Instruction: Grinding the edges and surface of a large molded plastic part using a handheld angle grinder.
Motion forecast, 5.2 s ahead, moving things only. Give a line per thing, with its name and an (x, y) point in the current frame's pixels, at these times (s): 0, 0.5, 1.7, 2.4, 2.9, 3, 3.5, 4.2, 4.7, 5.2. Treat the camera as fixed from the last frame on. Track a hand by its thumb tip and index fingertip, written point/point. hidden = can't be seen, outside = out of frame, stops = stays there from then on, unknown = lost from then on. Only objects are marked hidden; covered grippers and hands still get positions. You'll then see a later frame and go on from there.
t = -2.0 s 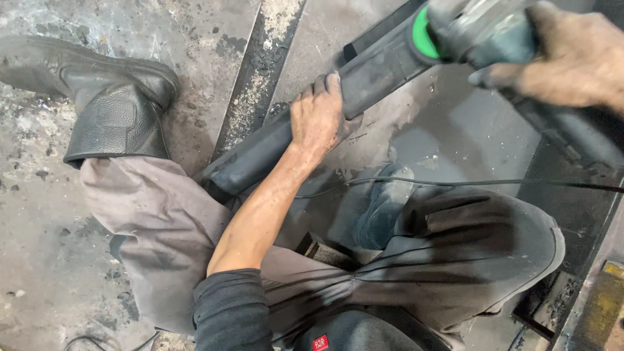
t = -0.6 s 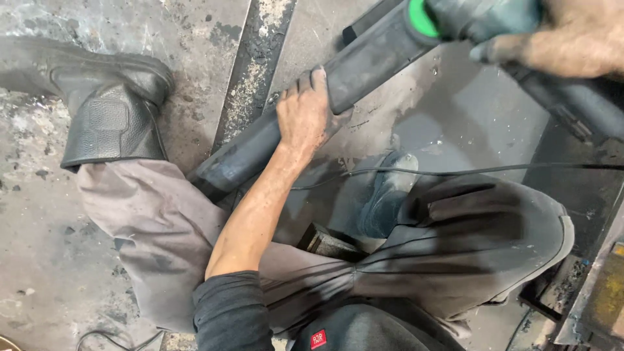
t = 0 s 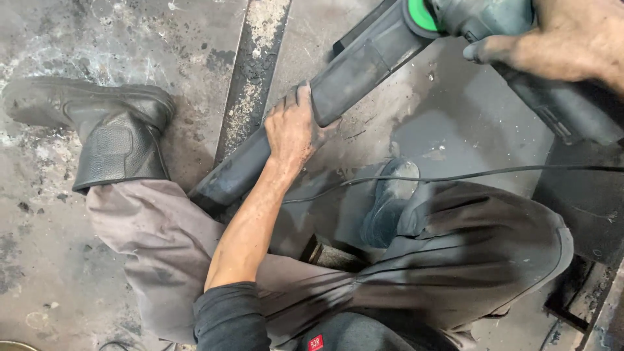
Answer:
corded angle grinder with green disc: (502, 29) (477, 30) (422, 93) (379, 112) (375, 107) (379, 104) (398, 81) (383, 95) (427, 54) (455, 35)
large dark gray molded plastic part: (361, 66) (357, 67) (330, 43) (320, 36) (321, 33) (322, 33) (323, 45) (326, 35) (330, 34) (336, 34)
left hand: (338, 125)/(304, 85) (335, 125)/(300, 83) (310, 111)/(279, 67) (299, 116)/(268, 65) (295, 119)/(263, 72) stops
right hand: (466, 63)/(500, 22) (457, 69)/(477, 33) (407, 119)/(439, 75) (379, 131)/(404, 84) (372, 129)/(399, 82) (372, 128)/(400, 80) (378, 115)/(413, 71) (379, 116)/(404, 64) (408, 91)/(439, 44) (432, 67)/(460, 28)

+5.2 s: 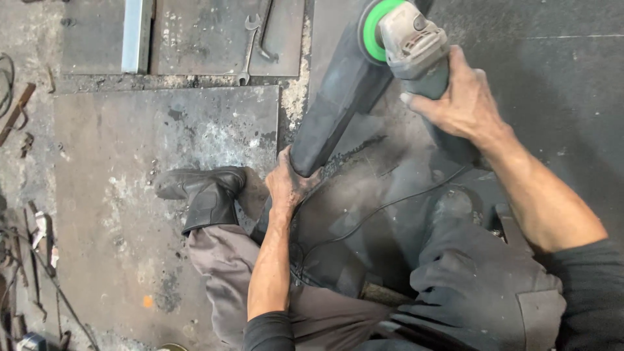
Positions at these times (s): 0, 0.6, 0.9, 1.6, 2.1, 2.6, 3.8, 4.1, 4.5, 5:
corded angle grinder with green disc: (425, 70) (399, 100) (437, 37) (443, 36) (421, 49) (437, 54) (378, 137) (367, 143) stops
large dark gray molded plastic part: (336, 98) (331, 101) (337, 85) (327, 84) (325, 94) (326, 102) (314, 114) (310, 115) (311, 116) (315, 116)
right hand: (406, 106)/(436, 60) (398, 123)/(416, 70) (414, 80)/(441, 20) (426, 67)/(451, 19) (410, 89)/(438, 36) (413, 87)/(445, 45) (374, 163)/(388, 116) (367, 169)/(377, 119) (365, 168)/(377, 116) (367, 169)/(382, 119)

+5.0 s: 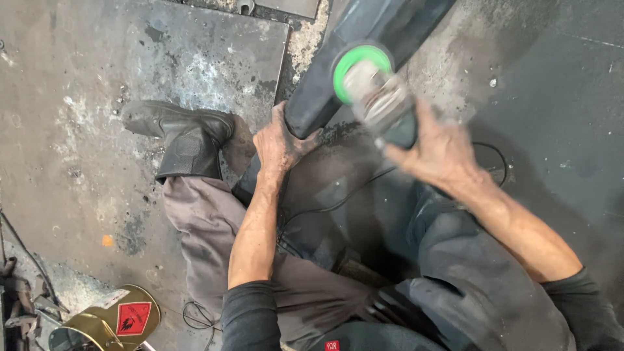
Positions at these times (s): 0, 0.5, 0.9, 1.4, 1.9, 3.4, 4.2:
corded angle grinder with green disc: (392, 117) (379, 118) (364, 131) (359, 130) (361, 121) (381, 98) (406, 40)
large dark gray molded plastic part: (333, 70) (315, 74) (310, 79) (310, 74) (314, 66) (308, 61) (315, 52)
left hand: (319, 136)/(283, 102) (307, 140)/(270, 105) (303, 141)/(268, 106) (300, 141)/(267, 106) (300, 143)/(269, 107) (297, 135)/(263, 103) (298, 136)/(265, 105)
right hand: (386, 144)/(416, 90) (377, 138)/(401, 84) (365, 143)/(382, 95) (363, 146)/(378, 100) (359, 140)/(377, 91) (378, 122)/(399, 73) (399, 77)/(429, 15)

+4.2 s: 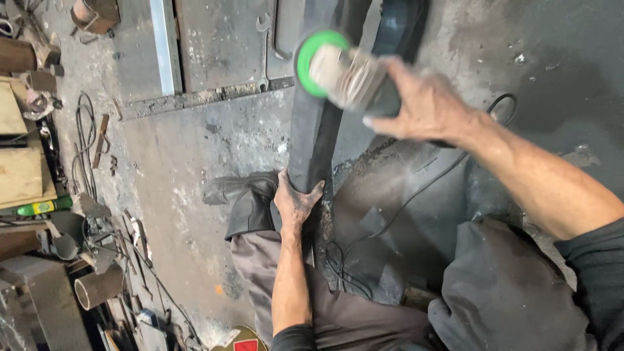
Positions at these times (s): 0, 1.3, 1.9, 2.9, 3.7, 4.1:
corded angle grinder with green disc: (369, 88) (424, 29) (390, 90) (416, 78) (413, 61) (427, 68)
large dark gray molded plastic part: (316, 109) (332, 103) (333, 112) (339, 109) (343, 100) (336, 107)
left hand: (322, 183)/(289, 166) (331, 181)/(294, 162) (332, 183)/(295, 164) (336, 177)/(301, 158) stops
right hand: (374, 120)/(381, 59) (406, 83)/(428, 10) (392, 126)/(412, 68) (413, 117)/(435, 55) (404, 102)/(435, 31) (422, 108)/(448, 41)

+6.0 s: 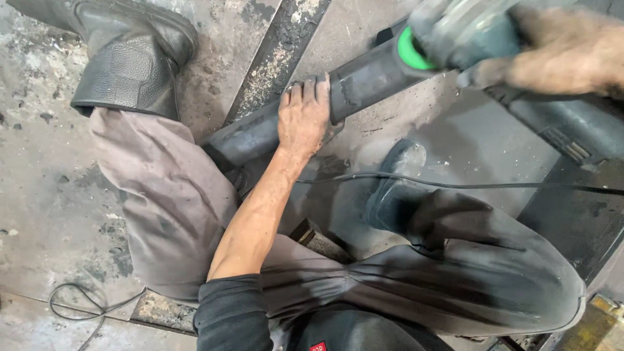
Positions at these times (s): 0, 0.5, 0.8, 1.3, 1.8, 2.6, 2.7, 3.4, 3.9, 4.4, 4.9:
corded angle grinder with green disc: (492, 47) (490, 43) (504, 45) (528, 49) (498, 93) (565, 88) (577, 88) (554, 94) (578, 69) (589, 63) (513, 104)
large dark gray molded plastic part: (371, 80) (373, 80) (383, 76) (386, 84) (385, 93) (399, 92) (400, 93) (396, 77) (398, 74) (396, 70) (384, 62)
left hand: (334, 120)/(321, 72) (339, 122)/(325, 75) (326, 101)/(324, 77) (327, 112)/(325, 84) (336, 126)/(328, 91) (333, 121)/(333, 96) (333, 122)/(331, 94) (333, 137)/(322, 83) (336, 134)/(323, 80) (333, 131)/(321, 78) (331, 117)/(318, 67)
right hand: (507, 81)/(515, 43) (460, 88)/(497, 40) unknown

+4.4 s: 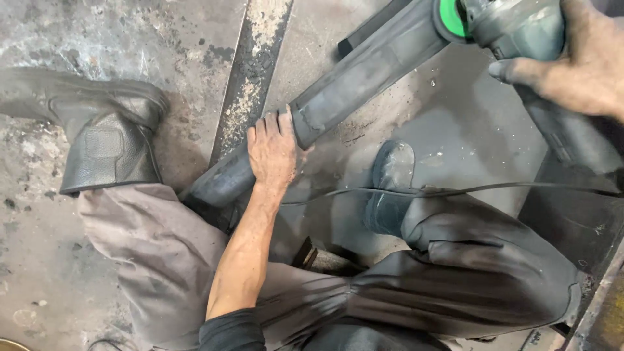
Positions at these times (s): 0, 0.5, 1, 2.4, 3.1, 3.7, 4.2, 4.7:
corded angle grinder with green disc: (531, 41) (475, 90) (433, 81) (454, 42) (413, 62) (413, 70) (396, 100) (370, 129)
large dark gray molded plastic part: (356, 80) (341, 76) (328, 60) outside (320, 13) (329, 19) (341, 39) (329, 52)
left hand: (310, 150)/(284, 105) (304, 138)/(279, 97) (293, 134)/(265, 86) (345, 68)/(318, 6) (310, 91)/(273, 44) (315, 96)/(279, 49) (317, 108)/(286, 61) (302, 118)/(270, 74)
right hand: (489, 77)/(524, 8) (446, 118)/(488, 71) (417, 110)/(452, 56) (444, 67)/(479, 11) (399, 87)/(427, 39) (400, 93)/(435, 35) (390, 121)/(419, 67) (368, 142)/(392, 95)

